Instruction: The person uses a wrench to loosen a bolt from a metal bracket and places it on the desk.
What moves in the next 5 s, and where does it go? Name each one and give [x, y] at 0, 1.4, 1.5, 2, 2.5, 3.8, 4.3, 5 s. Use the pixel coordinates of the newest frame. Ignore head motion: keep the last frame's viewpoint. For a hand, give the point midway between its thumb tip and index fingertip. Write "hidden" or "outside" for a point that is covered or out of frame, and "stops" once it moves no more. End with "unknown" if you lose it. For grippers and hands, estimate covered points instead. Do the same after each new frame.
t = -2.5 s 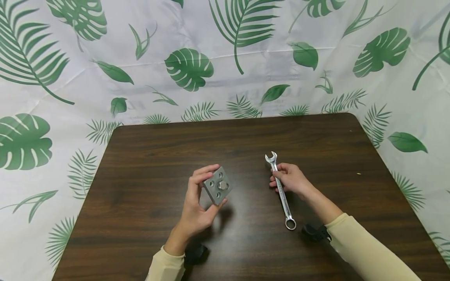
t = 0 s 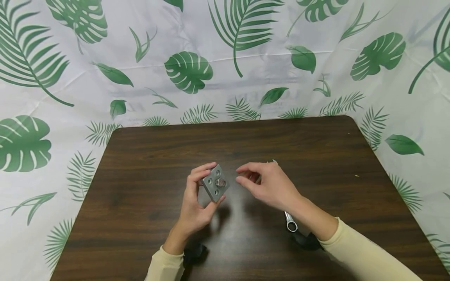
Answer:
right hand: [239, 177] [224, 179] stops

